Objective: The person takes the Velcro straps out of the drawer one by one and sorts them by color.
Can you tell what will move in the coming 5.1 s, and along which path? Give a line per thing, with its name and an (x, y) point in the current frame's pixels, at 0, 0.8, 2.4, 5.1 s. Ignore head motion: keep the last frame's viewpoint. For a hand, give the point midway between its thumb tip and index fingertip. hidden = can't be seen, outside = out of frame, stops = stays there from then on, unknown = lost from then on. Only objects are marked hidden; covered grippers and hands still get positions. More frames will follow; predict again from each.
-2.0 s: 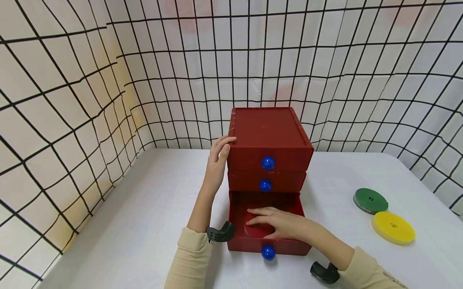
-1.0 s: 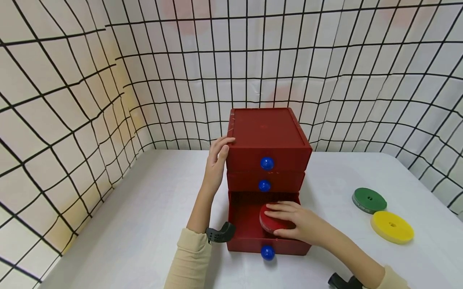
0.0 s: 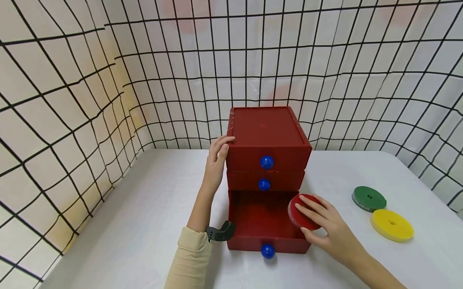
red Velcro strap roll: (306, 212) (348, 220) hidden hidden
right hand: (302, 217) (339, 222) unknown

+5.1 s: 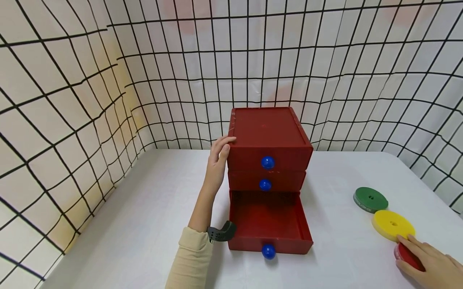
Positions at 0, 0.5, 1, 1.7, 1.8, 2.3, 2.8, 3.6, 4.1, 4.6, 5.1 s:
red drawer with blue knob: (268, 228) (268, 228) (268, 228) (268, 228) (268, 228) (268, 228) (269, 228) (267, 219) (265, 212) (264, 205) (265, 201)

